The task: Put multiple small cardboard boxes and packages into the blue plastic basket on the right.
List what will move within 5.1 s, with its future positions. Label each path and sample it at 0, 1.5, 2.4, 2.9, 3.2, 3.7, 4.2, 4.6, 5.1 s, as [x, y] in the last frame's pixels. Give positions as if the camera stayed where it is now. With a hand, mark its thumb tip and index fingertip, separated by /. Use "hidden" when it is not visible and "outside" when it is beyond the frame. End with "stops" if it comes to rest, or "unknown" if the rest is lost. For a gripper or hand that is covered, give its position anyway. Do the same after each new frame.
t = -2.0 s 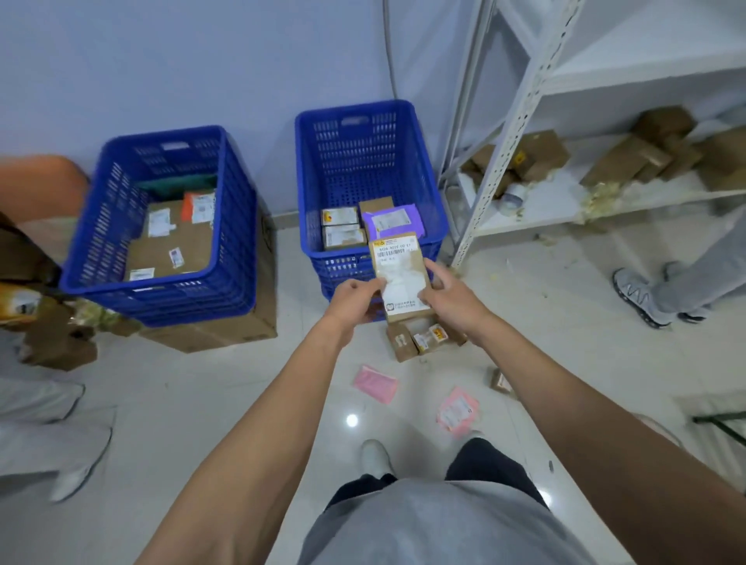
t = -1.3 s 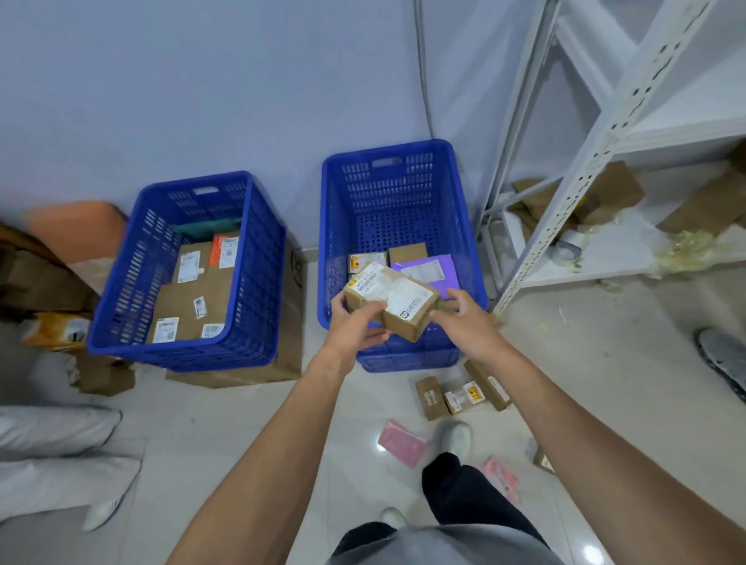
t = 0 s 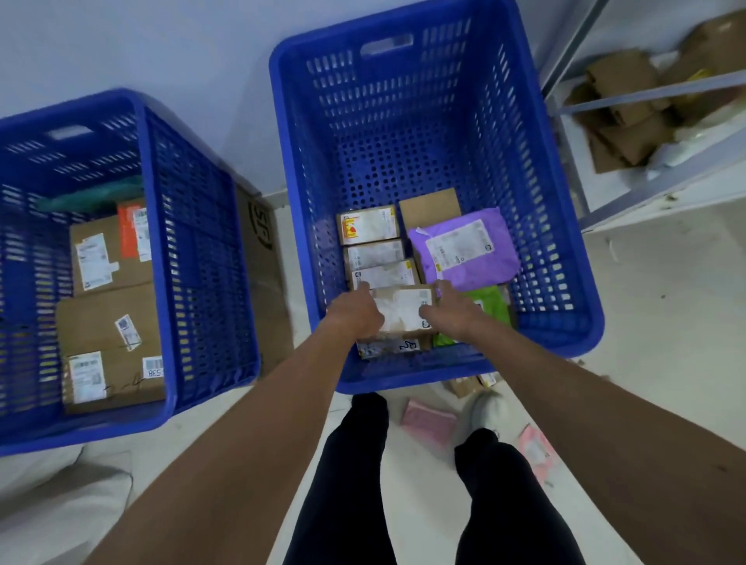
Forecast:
cardboard box with large white label: [401, 312] [395, 333] stops
small cardboard box with red-stamped label: [597, 423] [597, 423] [597, 423] [597, 423] [612, 426] [630, 439] [676, 507] outside outside
left hand: [369, 314]/[363, 281] [446, 439]/[433, 393] outside [630, 466]/[625, 457] [600, 438]/[591, 425] [624, 458]/[624, 444] outside/[673, 526] outside outside
right hand: [421, 309]/[434, 286] [580, 432]/[577, 384] outside [672, 495]/[665, 478] [630, 450]/[641, 441] [658, 466]/[664, 447] outside/[741, 515] outside outside

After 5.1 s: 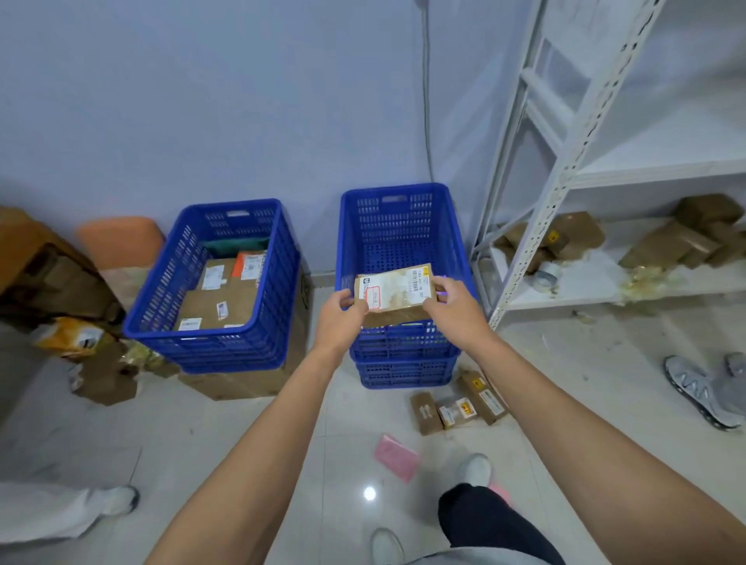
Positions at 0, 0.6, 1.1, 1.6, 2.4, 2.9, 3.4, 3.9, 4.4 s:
small cardboard box with red-stamped label: [395, 295] [407, 215] [391, 228] [379, 274] [380, 291] [374, 291] stops
left hand: [367, 301]/[353, 292] [382, 219]/[388, 221] [377, 222]/[373, 220] [367, 275]/[362, 263] [370, 293]/[364, 292] [374, 271]/[373, 267] [376, 274]/[376, 270] [362, 334]/[363, 330] [385, 416]/[390, 411]
right hand: [427, 296]/[424, 276] [430, 210]/[426, 199] [409, 230]/[405, 226] [385, 277]/[391, 273] [387, 293]/[385, 296] [398, 282]/[408, 287] [441, 292]/[447, 291] [458, 366]/[461, 372] [492, 460]/[494, 470]

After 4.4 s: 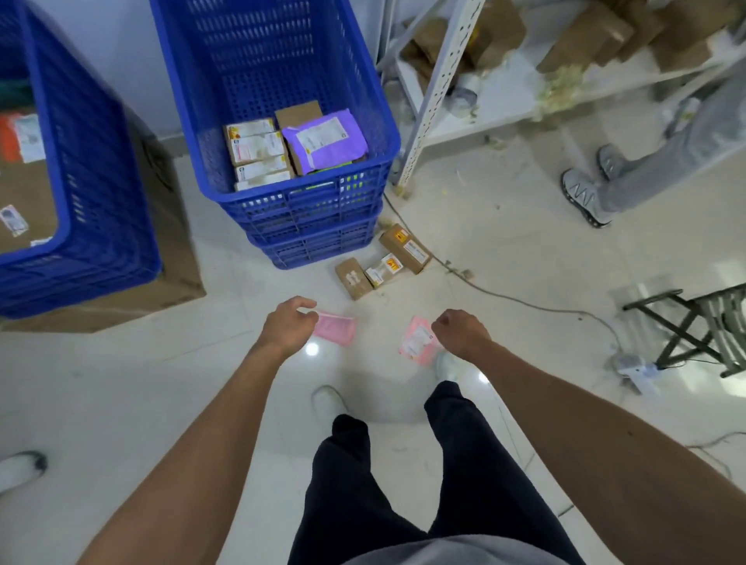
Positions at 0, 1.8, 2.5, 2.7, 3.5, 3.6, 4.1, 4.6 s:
cardboard box with torn label and handwriting: [353, 278] [349, 292] [369, 275] [353, 269] [288, 153] [287, 130] [250, 50] [231, 46]
left hand: [314, 316]/[318, 307] [342, 302]/[343, 298] [356, 297]/[357, 288] [346, 293]/[343, 287] [273, 175]/[279, 178] [272, 144]/[282, 155] outside/[242, 41] [190, 37]/[204, 45]
right hand: [444, 327]/[444, 334] [356, 297]/[353, 286] [399, 290]/[374, 259] [385, 290]/[359, 247] [291, 173]/[312, 137] [297, 155]/[319, 113] [320, 84]/[269, 26] [261, 51]/[275, 17]

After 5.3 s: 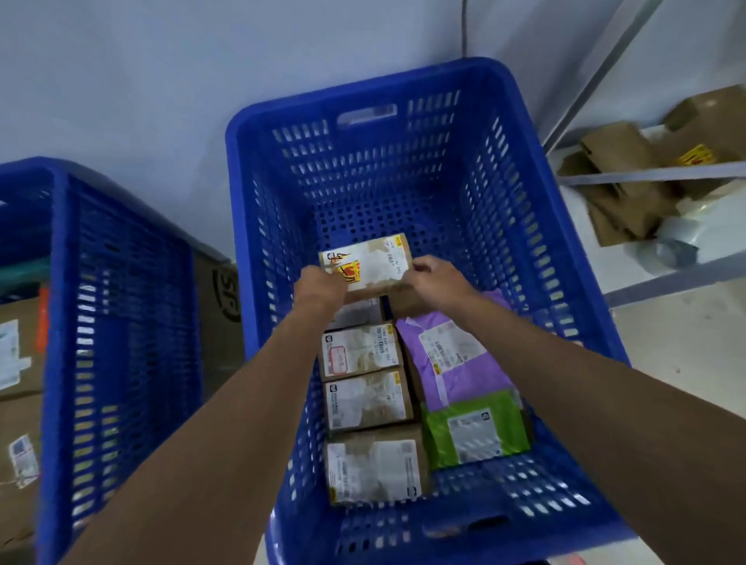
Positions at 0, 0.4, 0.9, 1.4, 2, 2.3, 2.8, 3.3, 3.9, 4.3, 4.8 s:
cardboard box with torn label and handwriting: [366, 266] [354, 302] stops
small cardboard box with red and yellow sticker: [508, 466] [508, 466] [508, 466] [508, 466] [508, 466] [508, 466] [508, 466] [508, 466] [498, 448] [504, 465] outside
left hand: [334, 276]/[329, 284] [331, 321]/[317, 277] [326, 331]/[325, 302] [420, 374]/[395, 337] outside outside outside outside/[539, 554] [485, 480]/[474, 462] [485, 493]/[483, 479] outside
right hand: [401, 272]/[403, 271] [373, 318]/[390, 304] [391, 326]/[404, 317] [515, 397]/[519, 337] outside outside outside [645, 548]/[622, 528] [527, 465]/[523, 448] [530, 477]/[522, 457] outside/[604, 561]

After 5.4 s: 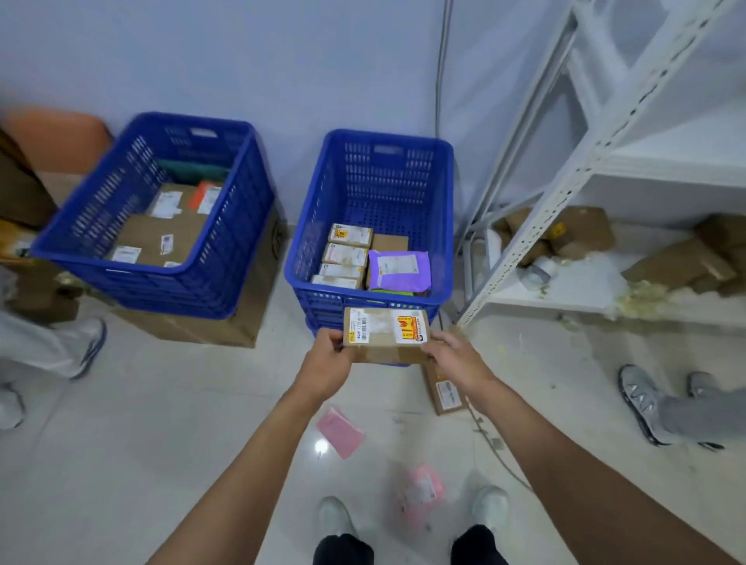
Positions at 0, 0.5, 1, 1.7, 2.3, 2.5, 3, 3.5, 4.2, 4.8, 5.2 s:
small cardboard box with red and yellow sticker: [386, 333] [345, 249] [371, 196] [359, 207] [346, 259] [343, 265] stops
left hand: [363, 343]/[353, 338] [313, 244]/[308, 242] [340, 194]/[337, 191] [331, 194]/[343, 188] [330, 250]/[331, 245] [326, 258]/[324, 257] [328, 244]/[336, 242] [339, 226]/[339, 221] [289, 290]/[293, 289] [308, 385]/[312, 387] [329, 420]/[335, 420]
right hand: [418, 342]/[416, 339] [384, 254]/[388, 249] [403, 197]/[404, 199] [380, 207]/[378, 209] [354, 257]/[355, 262] [347, 262]/[353, 264] [374, 256]/[385, 260] [398, 239]/[400, 250] [379, 314]/[384, 323] [394, 408]/[396, 417] [385, 445]/[385, 454]

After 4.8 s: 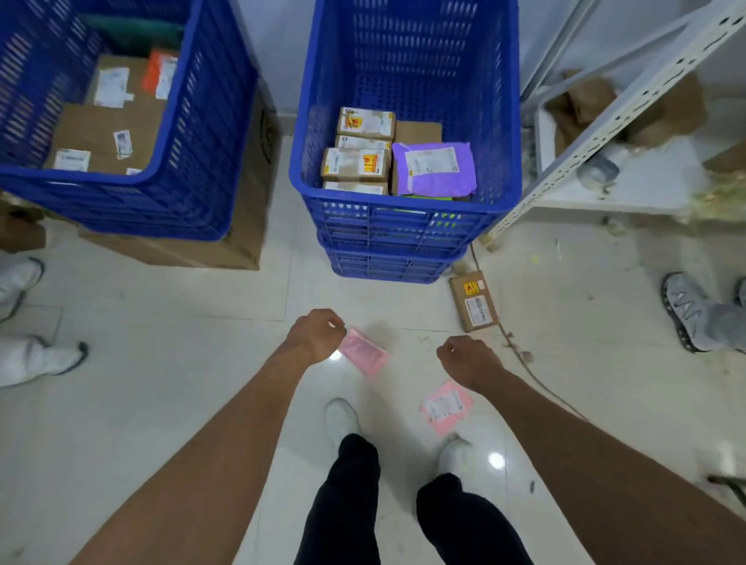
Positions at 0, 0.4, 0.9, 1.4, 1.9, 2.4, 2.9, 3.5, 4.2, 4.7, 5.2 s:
pink plastic mailer with white strip: [362, 351] [362, 351] [365, 356] [372, 368] [398, 365] [462, 365] [461, 293] [414, 156] [419, 74] [428, 150] [432, 202]
left hand: [340, 327]/[345, 328] [359, 354]/[365, 353] [348, 351]/[343, 345] [358, 369]/[358, 369] [383, 375]/[374, 372] [418, 385]/[422, 383] [398, 295]/[402, 294] [344, 158]/[350, 168] [375, 60]/[381, 52] [395, 146]/[397, 128] [410, 193]/[411, 195]
right hand: [449, 348]/[449, 357] [423, 377]/[422, 385] [377, 362]/[378, 367] [387, 363]/[383, 364] [425, 361]/[414, 355] [520, 384]/[502, 349] [531, 313]/[515, 301] [479, 156]/[469, 165] [461, 77]/[467, 46] [461, 142]/[466, 125] [450, 191]/[472, 181]

